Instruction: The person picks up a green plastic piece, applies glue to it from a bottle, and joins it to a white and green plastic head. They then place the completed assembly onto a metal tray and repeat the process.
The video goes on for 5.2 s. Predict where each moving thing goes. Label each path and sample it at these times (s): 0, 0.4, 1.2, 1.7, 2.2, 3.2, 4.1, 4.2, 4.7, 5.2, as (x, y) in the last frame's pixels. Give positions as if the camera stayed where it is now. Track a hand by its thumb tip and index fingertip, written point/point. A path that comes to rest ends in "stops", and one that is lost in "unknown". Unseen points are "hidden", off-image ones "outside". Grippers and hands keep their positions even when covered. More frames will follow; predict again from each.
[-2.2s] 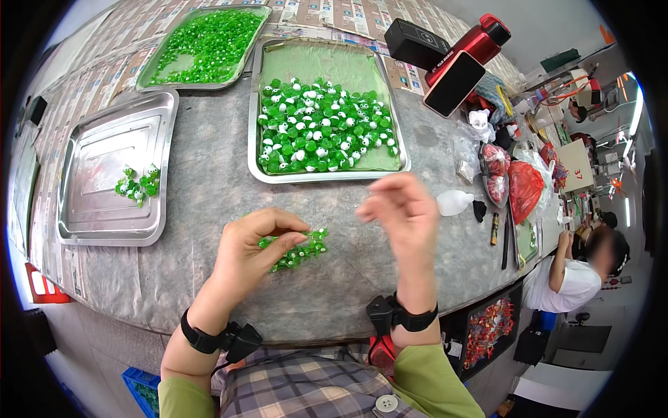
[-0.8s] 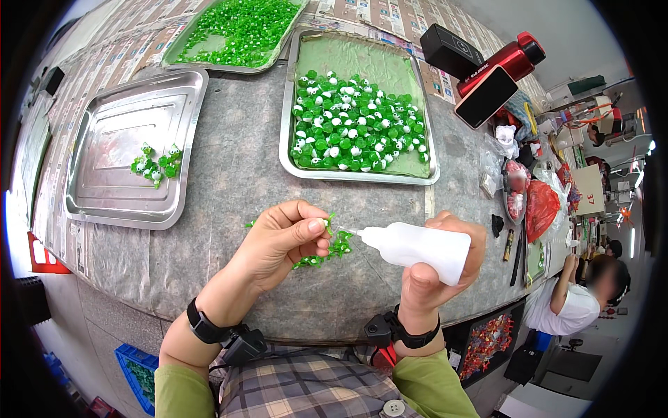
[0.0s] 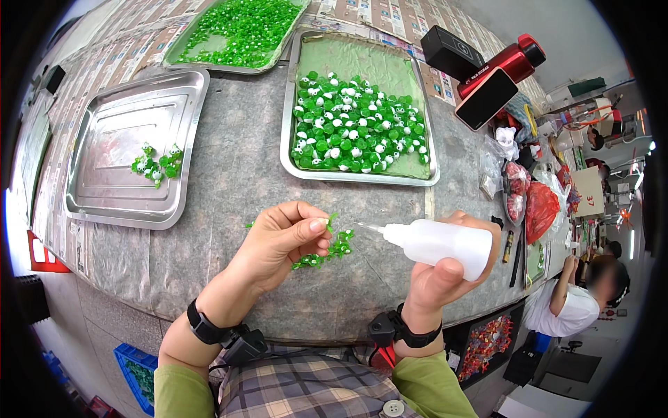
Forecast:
white glue bottle: (443, 245) (423, 245) (472, 216) stops
small green plastic piece: (330, 222) (327, 220) (322, 217) (323, 215) (332, 222) (328, 220) (325, 221) (273, 179) (173, 154) (173, 154)
white and green plastic head: (424, 159) (424, 159) (424, 159) (428, 159) (345, 213) (342, 222) (334, 218) (281, 174) (177, 149) (177, 149)
left hand: (317, 220)/(322, 221) (319, 220)/(321, 210) (317, 217)/(319, 210) (313, 214)/(317, 207) (324, 221)/(327, 214) (320, 221)/(322, 214) (315, 223)/(312, 214) (269, 189)/(262, 180) (283, 195)/(280, 176) (311, 215)/(311, 204)
right hand: (420, 272)/(453, 224) (420, 269)/(443, 225) (469, 217)/(483, 204) (429, 165)/(434, 158) (350, 223)/(350, 204) (349, 232)/(348, 211) (352, 222)/(342, 206) (371, 209)/(366, 198) (358, 228)/(359, 223) (368, 228)/(367, 223)

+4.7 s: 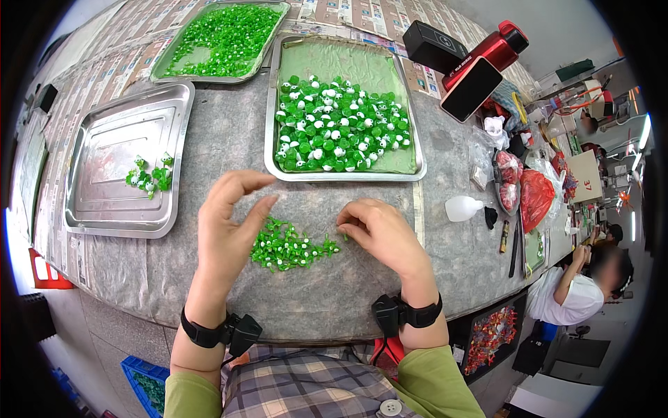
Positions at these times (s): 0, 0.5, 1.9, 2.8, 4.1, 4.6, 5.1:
white glue bottle: (462, 208) (462, 208) (462, 208) (466, 202) (408, 233) (406, 236) (448, 221)
small green plastic piece: (343, 235) (342, 231) (317, 219) (302, 218) stops
left hand: (267, 198)/(263, 179) (296, 215)/(295, 205) (298, 220)/(306, 213) (293, 218)/(297, 213) (296, 218)/(301, 218) (299, 219)/(301, 212) unknown
right hand: (346, 227)/(347, 222) (356, 225)/(355, 221) (344, 221)/(344, 212) (457, 215)/(467, 185) (394, 256)/(424, 212) (410, 256)/(426, 219) (440, 226)/(457, 205)

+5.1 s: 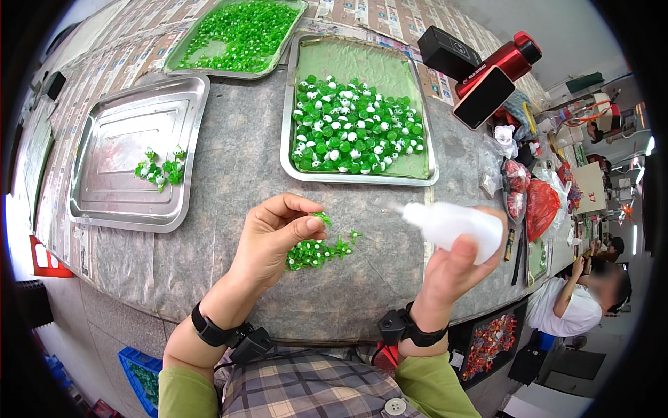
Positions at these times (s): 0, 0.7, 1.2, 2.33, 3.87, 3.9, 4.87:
white glue bottle: (459, 228) (473, 213) (473, 213) (473, 213) (473, 213) (473, 213) (466, 212)
small green plastic piece: (318, 218) (314, 215) (314, 214) (323, 221) (153, 153) stops
white and green plastic head: hidden hidden (413, 148) (335, 223) (157, 148) stops
small green plastic piece: hidden hidden hidden hidden (342, 227) (338, 229) (317, 209)
right hand: (454, 232)/(468, 213) (499, 195)/(511, 187) (420, 152)/(424, 148) (345, 234)/(341, 210) (344, 235)/(350, 228) (342, 235)/(347, 228) (466, 215)/(480, 203)

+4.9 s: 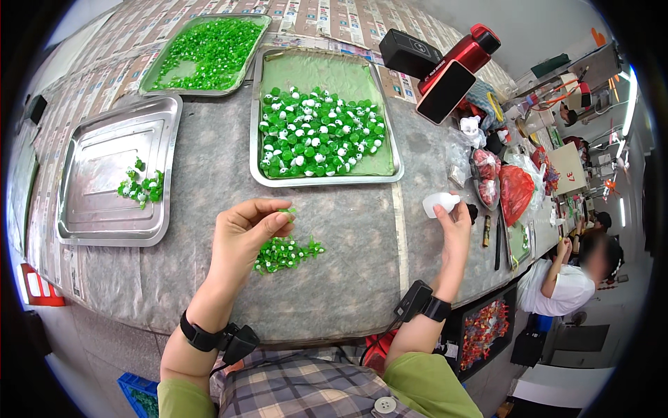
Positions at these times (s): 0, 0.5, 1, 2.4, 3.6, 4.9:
white glue bottle: (438, 204) (448, 201) (456, 198) (441, 182) (447, 183) (423, 195)
small green plastic piece: (289, 211) (288, 212) (291, 211) (286, 213) hidden (300, 226)
right hand: (438, 207)/(453, 195) (443, 199)/(447, 195) (455, 196)/(457, 191) (429, 182)/(438, 166) (435, 182)/(445, 172) (427, 212)/(437, 185)

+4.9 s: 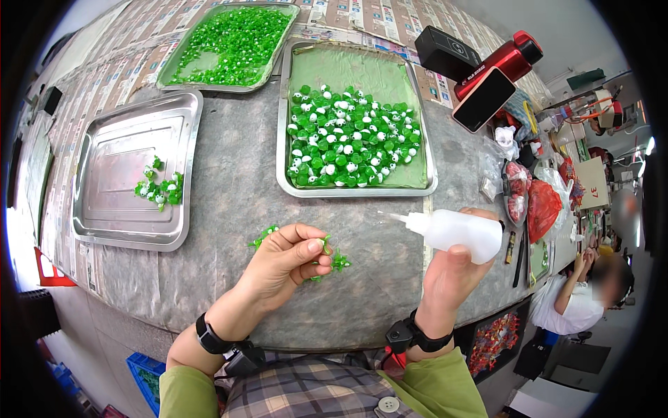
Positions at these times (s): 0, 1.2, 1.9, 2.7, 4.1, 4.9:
white glue bottle: (459, 233) (413, 264) (426, 260) (463, 240) (467, 220) (467, 220)
right hand: (462, 255)/(472, 215) (387, 299)/(425, 243) (429, 288)/(443, 242) (465, 254)/(473, 224) (347, 245)/(338, 227) (347, 248)/(342, 230)

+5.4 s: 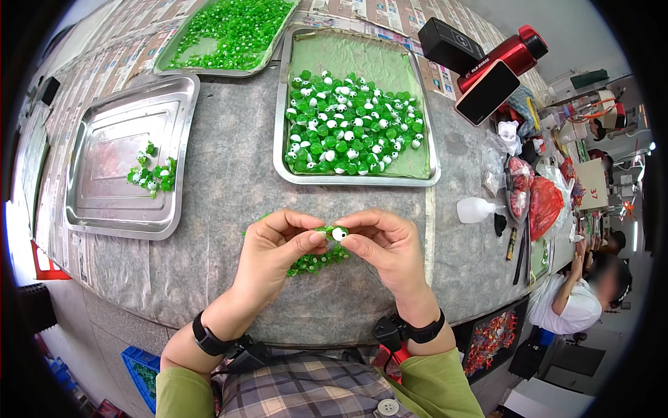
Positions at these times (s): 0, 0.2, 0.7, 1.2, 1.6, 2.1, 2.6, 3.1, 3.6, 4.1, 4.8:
white glue bottle: (475, 210) (475, 210) (475, 210) (475, 210) (475, 210) (475, 210) (475, 210) (474, 210) (460, 227) (420, 246) (419, 236)
small green plastic piece: (327, 231) (327, 234) (329, 243) (247, 179) hidden hidden hidden hidden hidden hidden hidden
white and green plastic head: (339, 233) (338, 236) (338, 241) (255, 172) hidden hidden hidden hidden hidden hidden hidden
small green plastic piece: hidden hidden hidden hidden (341, 234) (350, 239) (332, 238) (311, 219) (318, 226) (320, 229) hidden
left hand: (316, 234)/(318, 224) (319, 238)/(320, 229) (327, 249)/(322, 242) (243, 191)/(235, 183) (276, 208)/(272, 185) (303, 226)/(305, 212) (323, 244)/(324, 229) (302, 219)/(309, 209) (307, 227)/(313, 218) (308, 230)/(312, 225) unknown
right hand: (346, 242)/(341, 225) (345, 244)/(339, 224) (348, 242)/(333, 227) (355, 228)/(352, 218) (347, 243)/(346, 223) (357, 246)/(361, 235) (360, 234)/(356, 228) (470, 213)/(482, 202) (456, 255)/(473, 206) (406, 274)/(438, 225) (408, 258)/(437, 217)

